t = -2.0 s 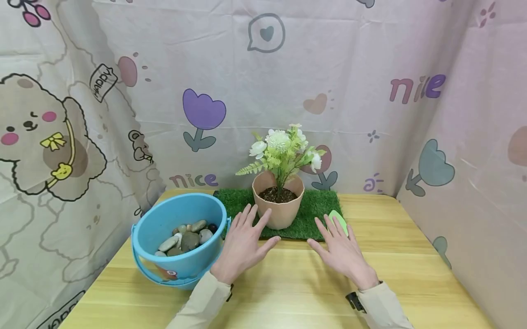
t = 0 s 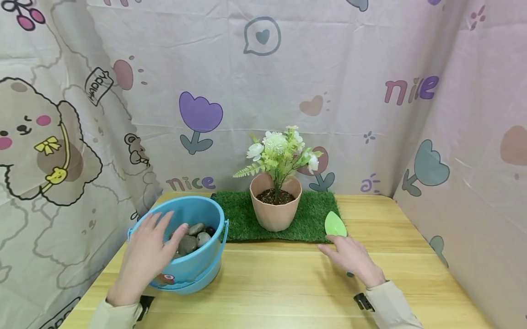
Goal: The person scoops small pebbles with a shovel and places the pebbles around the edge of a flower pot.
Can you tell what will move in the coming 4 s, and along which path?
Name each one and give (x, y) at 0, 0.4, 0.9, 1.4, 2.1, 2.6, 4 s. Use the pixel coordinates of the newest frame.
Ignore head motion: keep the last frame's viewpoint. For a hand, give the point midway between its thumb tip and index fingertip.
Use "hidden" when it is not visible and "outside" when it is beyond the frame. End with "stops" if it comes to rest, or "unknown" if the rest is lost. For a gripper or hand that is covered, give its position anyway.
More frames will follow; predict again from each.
blue plastic bucket: (178, 244) (178, 244) (179, 244) (179, 244) (198, 247) (226, 249) (274, 252)
green toy shovel with yellow handle: (336, 226) (336, 226) (336, 226) (336, 228) (337, 228) (337, 229) (303, 198)
left hand: (171, 221) (149, 215) (142, 216) (137, 220) (157, 222) (187, 222) (233, 220)
right hand: (319, 243) (321, 246) (329, 250) (335, 248) (337, 247) (341, 243) (318, 219)

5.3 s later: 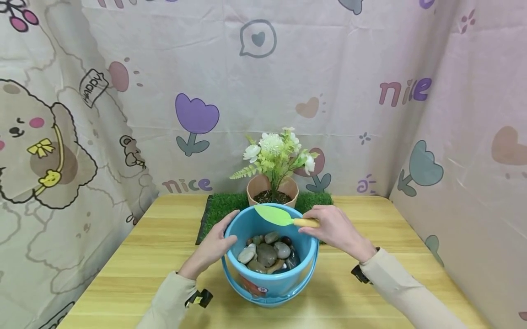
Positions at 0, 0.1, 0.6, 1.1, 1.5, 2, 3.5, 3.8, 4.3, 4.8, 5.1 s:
green toy shovel with yellow handle: (278, 217) (278, 217) (279, 226) (285, 238) (287, 240) (283, 237) (279, 225) (278, 225) (277, 224) (282, 219) (283, 216)
small gray-beige pebble: (271, 238) (271, 238) (271, 238) (271, 238) (271, 238) (270, 235) (262, 219) (261, 219) (259, 218) (264, 213) (266, 210)
right hand: (296, 228) (296, 228) (294, 231) (303, 238) (302, 236) (295, 236) (296, 232) (296, 232) (295, 231) (302, 226) (302, 223)

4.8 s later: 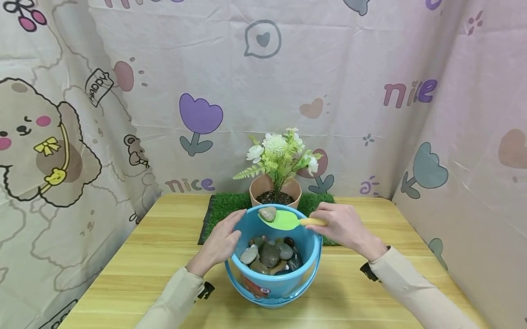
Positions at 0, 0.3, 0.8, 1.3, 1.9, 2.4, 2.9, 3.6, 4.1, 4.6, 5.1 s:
green toy shovel with yellow handle: (285, 220) (286, 217) (289, 204) (286, 196) (277, 195) (275, 198) (275, 200) (273, 198) (271, 196) (271, 197) (274, 205)
small gray-beige pebble: (268, 214) (269, 210) (271, 197) (271, 190) (264, 189) (262, 192) (262, 195) hidden hidden hidden hidden
right hand: (305, 227) (306, 224) (307, 211) (303, 202) (290, 200) (287, 204) (284, 203) (284, 205) (284, 204) (287, 206) (291, 213)

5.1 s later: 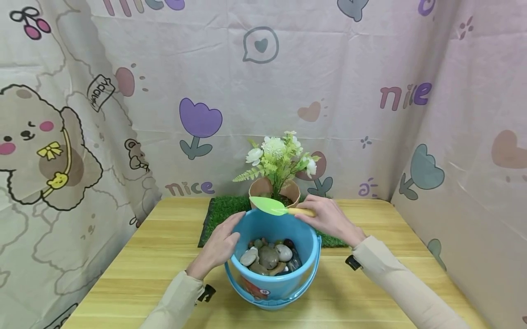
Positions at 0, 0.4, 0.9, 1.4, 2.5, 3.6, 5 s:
green toy shovel with yellow handle: (273, 207) (275, 216) (274, 225) (277, 245) (270, 254) (268, 240) (273, 229)
pale gray oval pebble: (248, 258) (248, 258) (248, 258) (248, 258) (248, 258) (249, 239) (254, 225)
right hand: (290, 215) (294, 224) (294, 230) (295, 243) (283, 250) (283, 240) (290, 233)

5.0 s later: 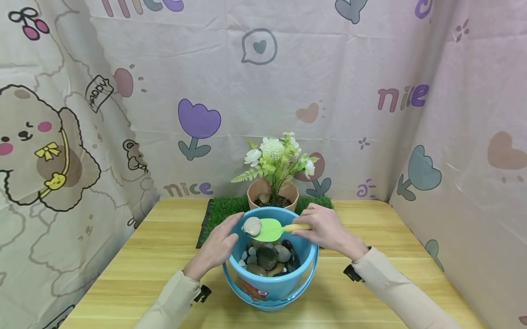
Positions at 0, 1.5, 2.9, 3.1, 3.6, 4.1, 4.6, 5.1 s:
green toy shovel with yellow handle: (271, 229) (292, 209) (293, 199) (292, 195) (292, 198) (288, 201) (282, 210) (280, 223)
pale gray oval pebble: (252, 226) (277, 203) (286, 192) (283, 201) stops
right hand: (288, 233) (309, 216) (306, 204) (305, 202) (306, 205) (304, 208) (300, 217) (299, 225)

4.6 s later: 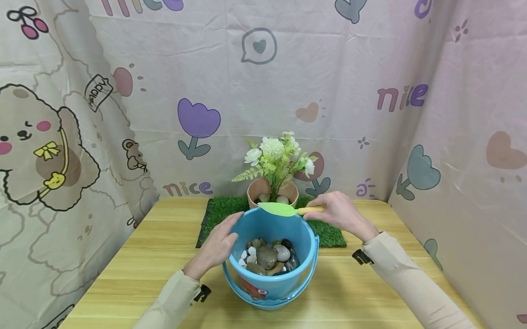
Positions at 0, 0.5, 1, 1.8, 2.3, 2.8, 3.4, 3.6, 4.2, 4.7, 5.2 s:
green toy shovel with yellow handle: (282, 209) (280, 222) (280, 235) (283, 241) (290, 250) (289, 252) (280, 246) (276, 248) (273, 250) (266, 247) (265, 244)
large dark brown pebble: (267, 257) (267, 257) (267, 257) (267, 257) (267, 257) (267, 257) (260, 250) (260, 250) (259, 251) (250, 248) (248, 245)
right hand: (300, 217) (299, 225) (298, 234) (298, 238) (308, 239) (302, 239) (293, 243) (288, 245) (288, 249) (277, 246) (277, 243)

